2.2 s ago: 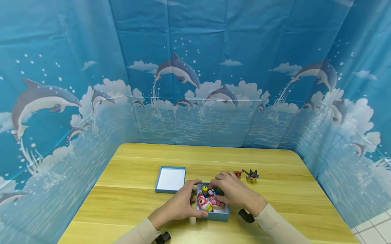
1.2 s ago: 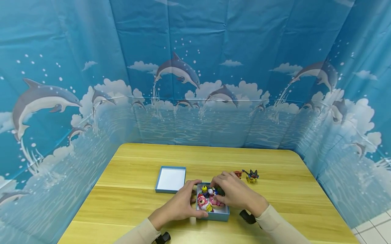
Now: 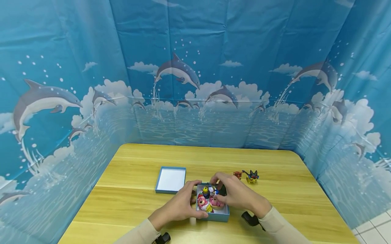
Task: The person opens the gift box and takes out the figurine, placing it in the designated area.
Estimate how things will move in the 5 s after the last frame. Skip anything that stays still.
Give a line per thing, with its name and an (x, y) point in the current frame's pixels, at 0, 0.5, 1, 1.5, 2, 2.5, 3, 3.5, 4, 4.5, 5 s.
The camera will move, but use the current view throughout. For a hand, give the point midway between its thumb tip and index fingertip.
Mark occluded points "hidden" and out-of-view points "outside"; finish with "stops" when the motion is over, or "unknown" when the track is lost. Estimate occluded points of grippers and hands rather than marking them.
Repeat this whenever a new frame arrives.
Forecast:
small gray-blue figurine with white face: (213, 191) (214, 190) (217, 188) (220, 186) (224, 184) (230, 180) (236, 179) (243, 178) (250, 176) (259, 174) (264, 172)
right hand: (218, 190) (217, 188) (220, 187) (223, 185) (225, 183) (231, 178) (237, 176) (244, 174) (252, 170) (263, 169) (267, 167)

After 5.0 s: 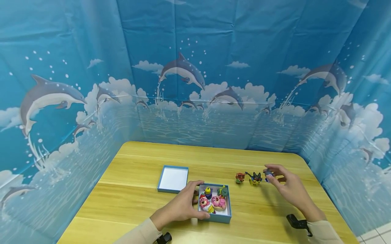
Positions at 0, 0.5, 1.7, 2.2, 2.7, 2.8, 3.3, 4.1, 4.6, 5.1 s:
right hand: (272, 170) (274, 172) (273, 178) (273, 178) (272, 178) (273, 178) (274, 179) (275, 177) (274, 175) (272, 173)

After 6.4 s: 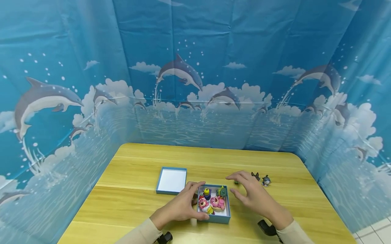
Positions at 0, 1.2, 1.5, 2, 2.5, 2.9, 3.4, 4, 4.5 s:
right hand: (234, 184) (226, 195) stops

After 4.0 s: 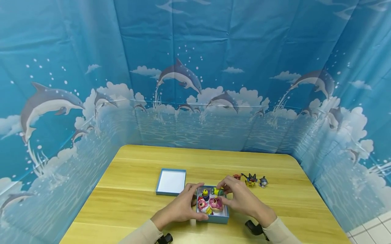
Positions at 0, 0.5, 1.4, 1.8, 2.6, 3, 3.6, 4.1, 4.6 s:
yellow and green figurine: (219, 192) (220, 192) (221, 190) (223, 190) (229, 191) (230, 190) (234, 188) (238, 191) (238, 193)
right hand: (225, 194) (225, 195) (224, 190) (225, 190) (230, 191) (232, 191) (236, 188) (240, 192) (240, 194)

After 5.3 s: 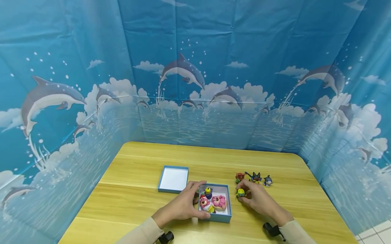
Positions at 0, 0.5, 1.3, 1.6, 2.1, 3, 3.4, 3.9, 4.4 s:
right hand: (243, 195) (242, 195) (242, 193) (243, 191) (241, 189) (229, 192) (222, 194) (217, 196) (213, 198)

